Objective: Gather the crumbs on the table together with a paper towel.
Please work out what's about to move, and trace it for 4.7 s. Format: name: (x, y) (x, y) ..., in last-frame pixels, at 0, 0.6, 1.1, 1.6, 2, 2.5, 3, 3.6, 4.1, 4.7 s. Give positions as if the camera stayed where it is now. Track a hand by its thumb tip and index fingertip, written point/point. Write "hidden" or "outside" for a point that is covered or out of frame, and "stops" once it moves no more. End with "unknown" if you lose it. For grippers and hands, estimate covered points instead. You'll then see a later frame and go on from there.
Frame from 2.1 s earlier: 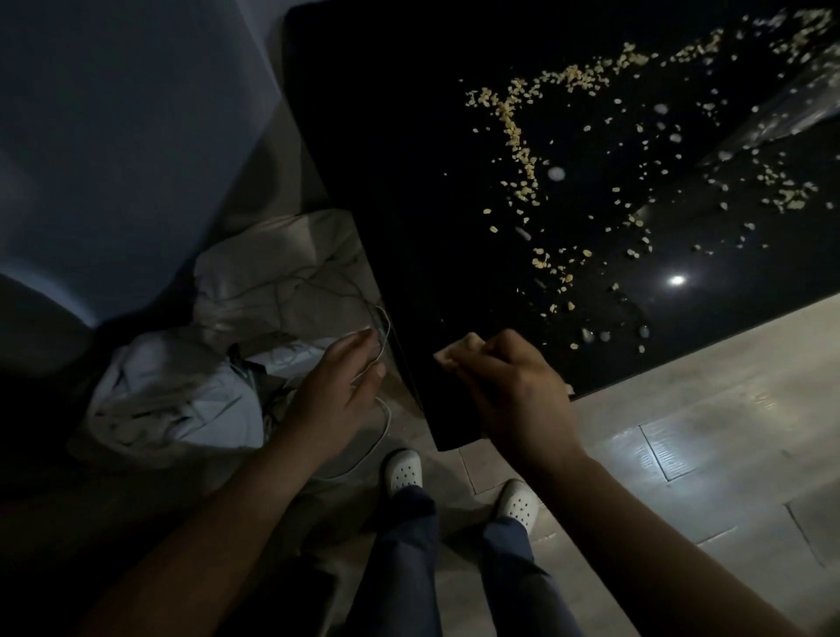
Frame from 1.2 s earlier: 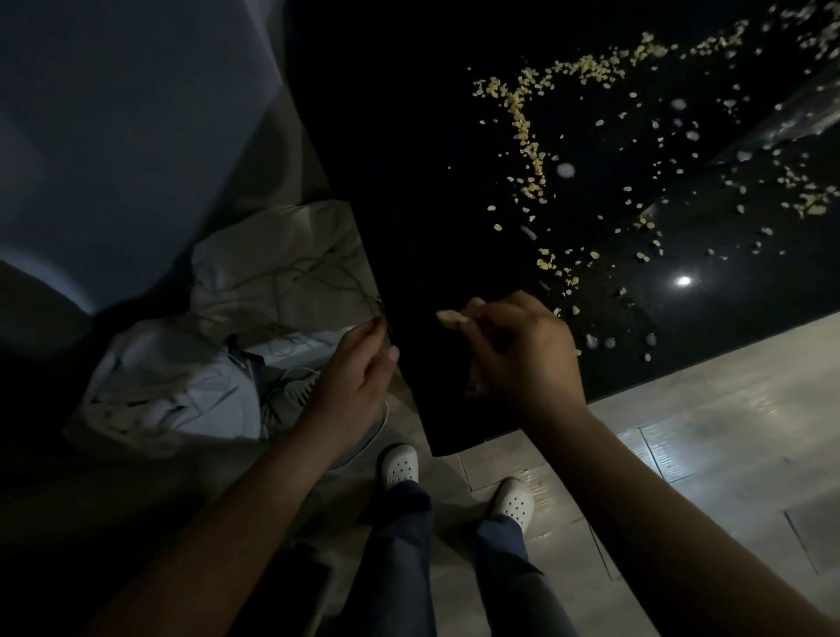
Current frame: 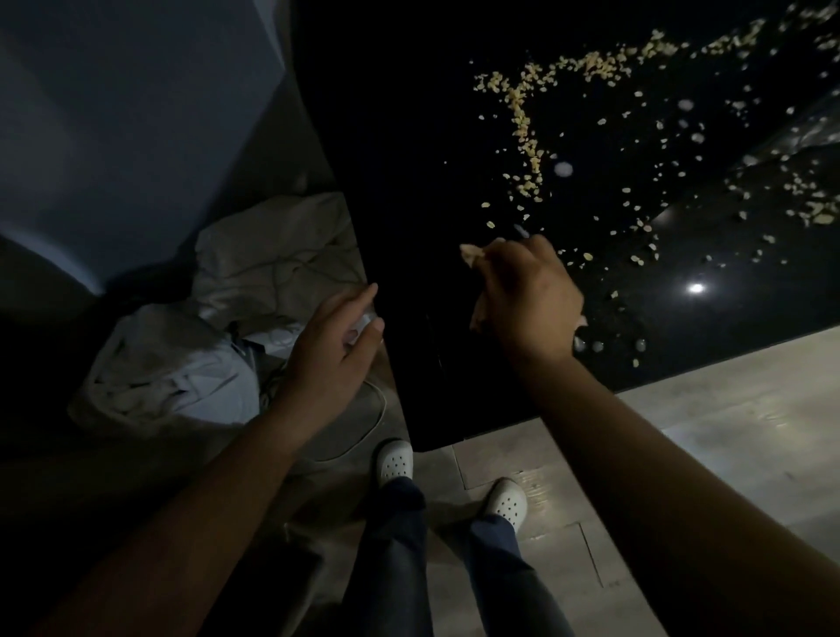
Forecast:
crumpled white paper towel: (476, 260) (496, 306) (528, 340) (507, 279) (475, 296) (458, 229) (441, 167) (413, 142) (466, 80) (451, 21)
yellow oat crumbs: (598, 165) (598, 163) (605, 168) (598, 160) (605, 151) (639, 125) (641, 97) (612, 65) (607, 42) (609, 33)
left hand: (380, 320)/(376, 280) (401, 336)/(381, 270) (396, 335)/(381, 267) (366, 302)/(371, 259) (399, 281)/(395, 237) (407, 248)/(391, 221) (401, 203)/(382, 179) (378, 146)/(369, 130) (384, 114)/(379, 92) (380, 118)/(377, 93)
right hand: (483, 256)/(488, 255) (510, 312)/(512, 298) (531, 350)/(539, 339) (511, 289)/(522, 279) (481, 305)/(487, 288) (458, 234)/(461, 227) (443, 171)/(443, 167) (414, 143)/(423, 140) (466, 87)/(469, 84) (454, 18)/(455, 25)

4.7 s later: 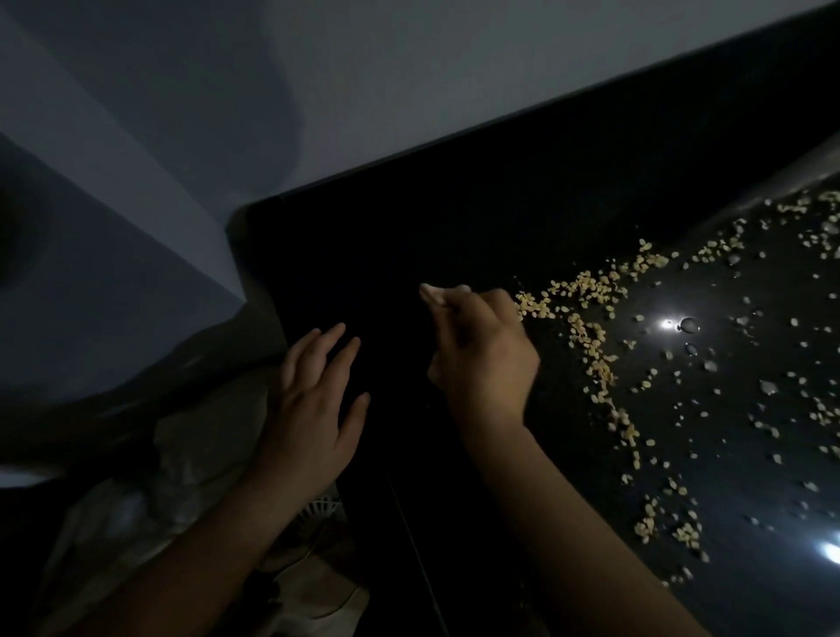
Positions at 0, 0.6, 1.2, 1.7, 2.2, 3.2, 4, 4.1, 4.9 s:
crumpled white paper towel: (438, 296) (541, 273) (544, 239) (503, 322) (580, 373) (578, 619) (600, 571) (641, 540) (739, 520)
yellow oat crumbs: (630, 348) (669, 329) (666, 318) (692, 348) (795, 370) (839, 419) (836, 406) (837, 404) (833, 364)
left hand: (367, 391)/(357, 342) (368, 390)/(360, 340) (369, 382)/(358, 341) (385, 388)/(375, 346) (455, 436)/(443, 384) (521, 535)/(512, 463) (537, 500)/(535, 451) (549, 505)/(535, 451) (569, 493)/(537, 447)
right hand: (444, 303)/(442, 290) (542, 277)/(546, 274) (550, 239)/(556, 239) (504, 332)/(505, 320) (589, 385)/(582, 376) outside/(580, 610) (609, 588)/(606, 565) (651, 557)/(642, 539) (745, 534)/(754, 520)

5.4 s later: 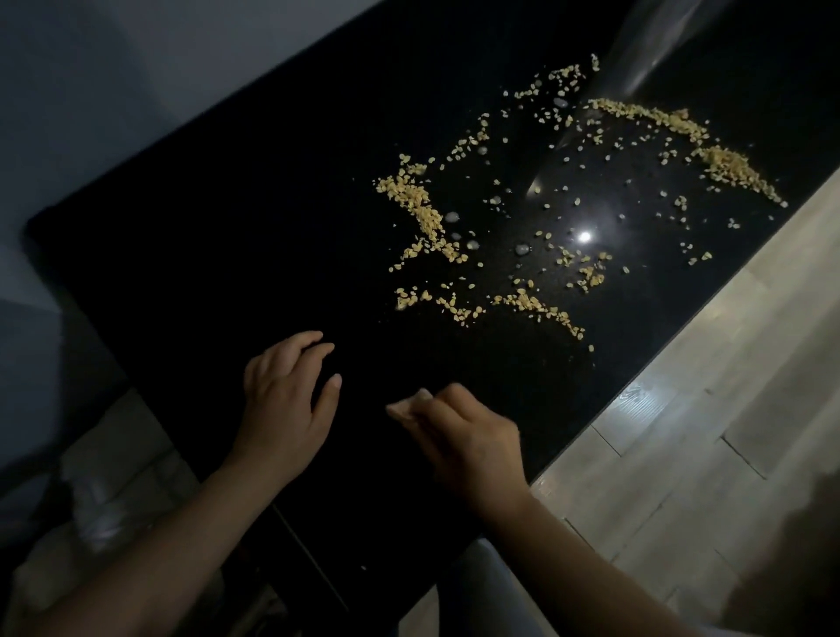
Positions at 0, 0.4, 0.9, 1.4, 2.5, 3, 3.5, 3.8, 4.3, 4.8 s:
crumpled white paper towel: (408, 407) (536, 329) (408, 320) (340, 321) (407, 206) (437, 224) (382, 208) (422, 179) (437, 159) (495, 295)
yellow oat crumbs: (532, 214) (531, 216) (521, 214) (497, 207) (529, 172) (531, 168) (527, 171) (542, 140) (574, 157) (604, 156)
left hand: (338, 373)/(333, 351) (340, 373)/(334, 349) (307, 359)/(306, 333) (278, 342)/(284, 319) (311, 294)/(293, 267) (305, 288)/(290, 263) (292, 286)/(285, 261) (300, 276)/(290, 260) (314, 263)/(292, 251) (369, 333)/(358, 292)
right hand: (414, 413)/(414, 401) (537, 335)/(544, 328) (407, 329)/(413, 322) (338, 329)/(344, 317) (405, 203)/(416, 211) (433, 169)/(444, 179) (377, 155)/(391, 166) (406, 125)/(419, 139) (433, 98)/(447, 117) (499, 271)/(501, 264)

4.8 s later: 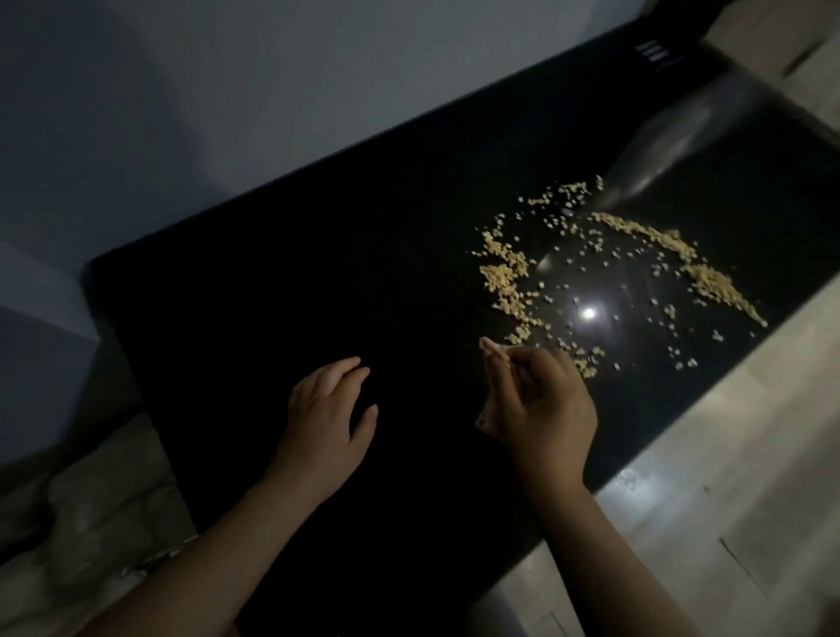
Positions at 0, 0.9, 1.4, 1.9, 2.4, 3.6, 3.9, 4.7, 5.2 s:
crumpled white paper towel: (492, 381) (598, 364) (583, 360) (494, 368) (482, 340) (426, 287) (487, 273) (524, 247) (531, 234)
yellow oat crumbs: (591, 278) (611, 287) (606, 275) (605, 271) (599, 261) (605, 246) (612, 259) (632, 237) (650, 214)
left hand: (377, 398)/(371, 359) (449, 421)/(432, 383) (452, 405)/(427, 374) (443, 388)/(422, 359) (428, 354)/(420, 325) (379, 330)/(359, 312) (378, 325)/(358, 310) (404, 289)/(376, 278) (420, 276)/(398, 251)
right hand: (497, 360)/(500, 354) (601, 369)/(605, 367) (585, 344)/(594, 344) (496, 370)/(496, 369) (483, 343)/(486, 339) (429, 288)/(431, 289) (487, 248)/(495, 252) (526, 205)/(533, 215) (522, 206)/(528, 215)

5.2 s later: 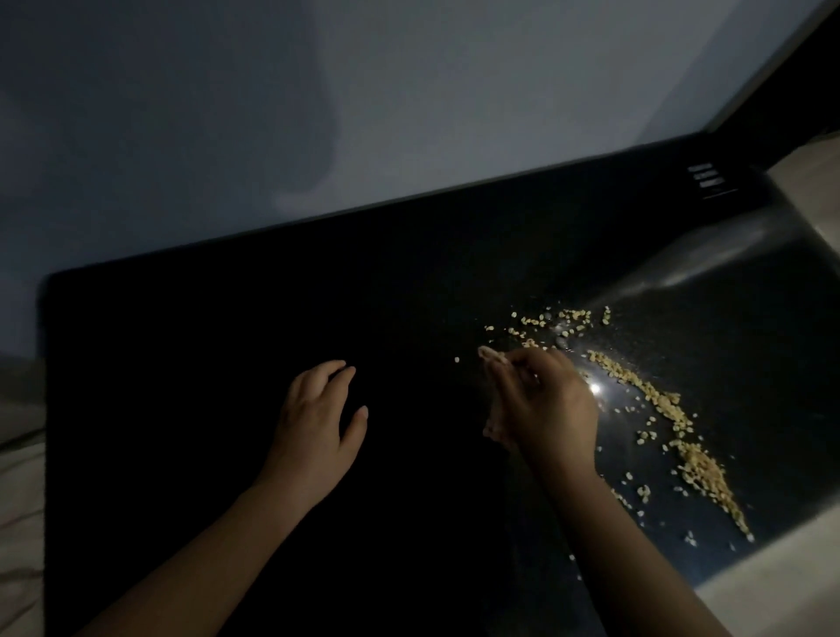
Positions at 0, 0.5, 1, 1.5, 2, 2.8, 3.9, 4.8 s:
crumpled white paper towel: (496, 391) (611, 327) (597, 285) (637, 299) (623, 310) (580, 345) (578, 347) (516, 291)
yellow oat crumbs: (630, 420) (619, 430) (585, 424) (609, 431) (596, 429) (610, 419) (613, 422) (606, 439)
left hand: (366, 398)/(355, 357) (457, 419)/(433, 381) (498, 438)/(463, 407) (496, 436)/(461, 411) (517, 417)/(462, 404) (513, 409)/(463, 398) (505, 415)/(465, 392) (502, 424)/(464, 394)
right hand: (492, 359)/(500, 364) (612, 304)/(608, 295) (604, 285)/(599, 276) (637, 297)/(635, 287) (631, 312)/(624, 302) (587, 338)/(575, 334) (580, 340)/(570, 334) (521, 286)/(510, 280)

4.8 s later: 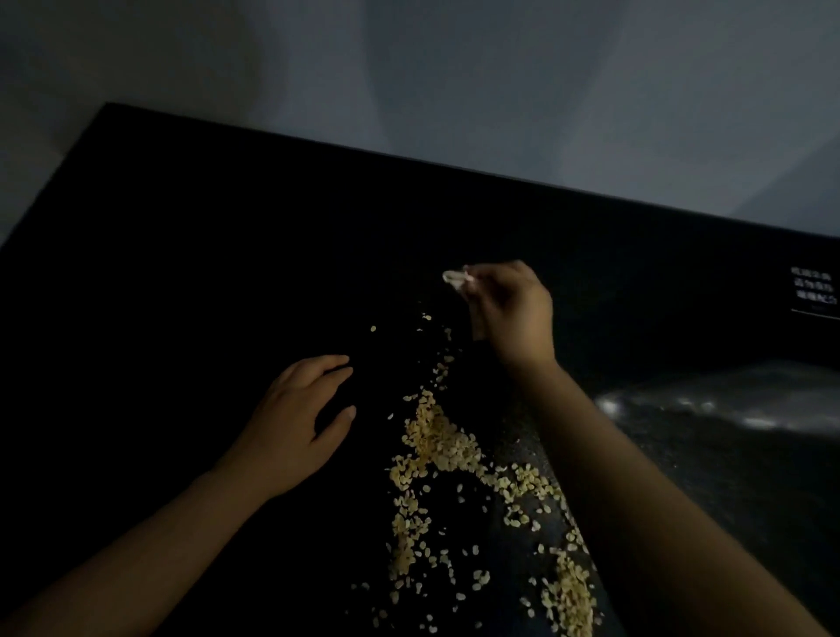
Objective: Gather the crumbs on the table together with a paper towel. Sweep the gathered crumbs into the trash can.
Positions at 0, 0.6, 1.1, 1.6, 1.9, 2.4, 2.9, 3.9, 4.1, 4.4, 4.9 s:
crumpled white paper towel: (465, 286) (438, 302) (409, 353) (359, 297) (406, 440) (384, 402) (302, 563) outside outside outside outside
yellow oat crumbs: (470, 493) (460, 494) (450, 484) (442, 476) (440, 505) (466, 493) (500, 511) (473, 460) stops
left hand: (355, 404)/(355, 362) (305, 415)/(308, 371) (309, 410)/(310, 368) (298, 394)/(302, 356) (296, 395)/(298, 352) (274, 448)/(288, 396) (205, 510)/(227, 454) outside outside outside outside
right hand: (471, 282)/(465, 271) (443, 302)/(435, 289) (419, 360)/(407, 345) (368, 302)/(355, 286) (415, 440)/(397, 434) (396, 400)/(376, 397) (299, 582)/(305, 535) outside outside outside outside

